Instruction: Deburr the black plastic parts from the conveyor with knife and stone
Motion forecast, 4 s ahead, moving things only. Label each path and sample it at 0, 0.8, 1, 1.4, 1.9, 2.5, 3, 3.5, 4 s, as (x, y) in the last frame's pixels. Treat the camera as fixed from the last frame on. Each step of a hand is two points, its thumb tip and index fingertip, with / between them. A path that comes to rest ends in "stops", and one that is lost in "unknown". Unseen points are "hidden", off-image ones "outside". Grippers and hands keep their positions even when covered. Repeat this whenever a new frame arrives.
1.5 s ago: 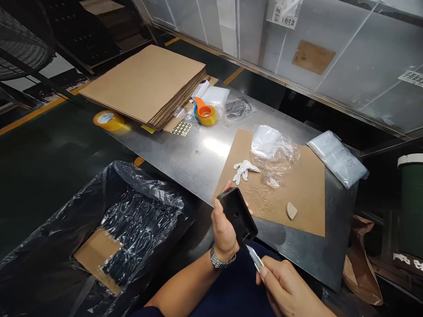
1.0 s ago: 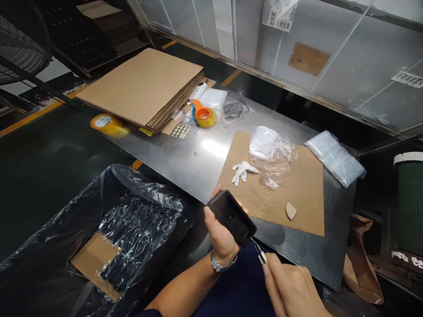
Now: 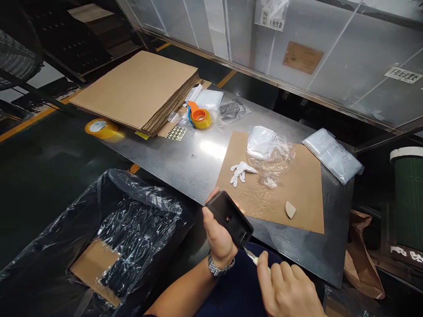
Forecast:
black plastic housing: (229, 219) (245, 223) (247, 227) (258, 237) (263, 253) (266, 264) (265, 262) (262, 250) (257, 244)
cream-handled utility knife: (258, 262) (275, 208) (275, 214) (274, 208) stops
left hand: (204, 207)/(216, 188) (236, 196)/(251, 207) (241, 200)/(257, 211) (256, 207)/(267, 216) (258, 215)/(275, 240) (261, 223)/(280, 261) (262, 222)/(281, 252) (256, 216)/(265, 211) (254, 210)/(265, 207)
right hand: (274, 270)/(263, 254) (272, 209)/(275, 208) (274, 209)/(273, 210) (250, 266)/(254, 263) (268, 223)/(265, 226) (271, 231)/(264, 227) (277, 220)/(269, 220) (274, 219)/(276, 237) (265, 253)/(267, 214)

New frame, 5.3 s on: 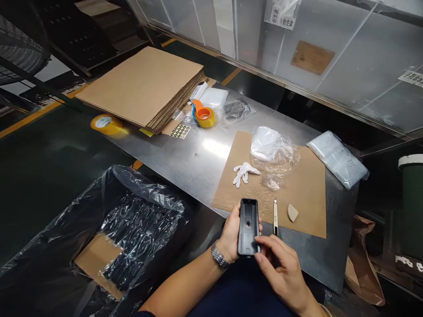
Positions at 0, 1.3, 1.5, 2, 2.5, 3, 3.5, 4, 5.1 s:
black plastic housing: (249, 227) (249, 214) (251, 216) (252, 221) (257, 209) (259, 198) stops
small clear plastic bag: hidden hidden hidden hidden hidden (280, 146) (284, 150) (266, 180) (272, 196)
right hand: (259, 255)/(255, 243) (247, 227)/(246, 216) (252, 222)/(245, 215) (281, 214)/(275, 206) (277, 194)/(273, 191) (270, 147)/(272, 145) (277, 154)/(277, 154) (274, 188)/(273, 179) (262, 203)/(266, 208)

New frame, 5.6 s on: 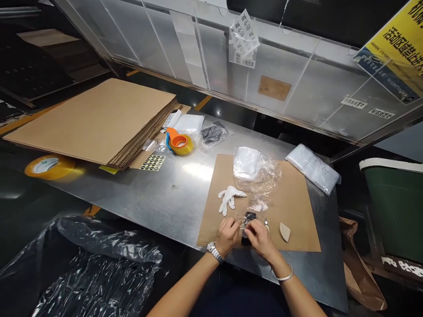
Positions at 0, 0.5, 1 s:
black plastic housing: (249, 227) (251, 237) (245, 238)
small clear plastic bag: (246, 218) (236, 211) (238, 217)
left hand: (238, 225)/(242, 224) (232, 223)/(231, 222) (236, 228)/(236, 225)
right hand: (247, 229)/(247, 231) (254, 239)/(253, 241) (250, 239)/(250, 241)

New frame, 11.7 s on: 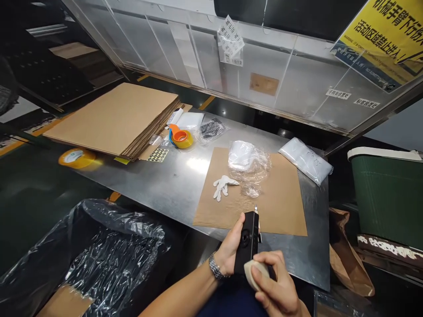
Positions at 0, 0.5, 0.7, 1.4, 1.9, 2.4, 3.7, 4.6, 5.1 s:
black plastic housing: (247, 242) (258, 270) (251, 268) (249, 242) (245, 248) (249, 265) (235, 249) (216, 234) (215, 233)
cream-handled utility knife: (258, 225) (258, 225) (258, 225) (258, 225) (258, 225) (258, 225) (258, 225) (260, 223) (246, 264)
beige deburring stone: (256, 274) (262, 240) (267, 250) (252, 268) (264, 264) (256, 233) hidden (264, 216) (264, 216)
left hand: (246, 215)/(259, 235) (253, 233)/(265, 234) (251, 234)/(263, 237) (245, 216)/(260, 224) (243, 220)/(255, 232) (244, 227)/(252, 227) (239, 230)/(241, 222) (204, 214)/(223, 218) (202, 213)/(222, 214)
right hand: (263, 290)/(253, 266) (267, 255)/(255, 239) (270, 258)/(257, 243) (261, 282)/(246, 263) (268, 280)/(252, 263) (258, 247)/(245, 232) (262, 218)/(261, 211) (258, 226)/(254, 223) (249, 271)/(242, 252)

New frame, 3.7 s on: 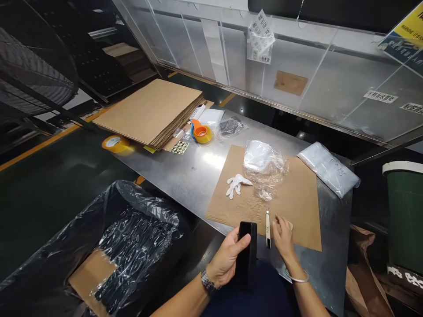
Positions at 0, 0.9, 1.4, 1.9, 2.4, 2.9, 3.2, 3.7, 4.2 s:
black plastic housing: (247, 254) (229, 235) (228, 235) (227, 237) (226, 237) (228, 240) (230, 241) (232, 240) (235, 241)
cream-handled utility knife: (268, 228) (266, 230) (241, 265) (237, 264) (239, 262) (243, 265) (246, 267) (245, 262) (246, 258)
left hand: (252, 236)/(255, 228) (219, 212)/(237, 220) (218, 211)/(236, 217) (214, 213)/(230, 202) (213, 215)/(228, 202) (214, 219)/(229, 206) (218, 218)/(232, 207) (224, 215)/(238, 211) (230, 214)/(247, 229)
right hand: (274, 225)/(273, 217) (270, 233)/(266, 229) (261, 283)/(254, 260) (258, 284)/(254, 263) (258, 284)/(255, 264) (260, 284)/(258, 268) (261, 286)/(260, 268) (264, 282)/(261, 264) (260, 270)/(271, 283)

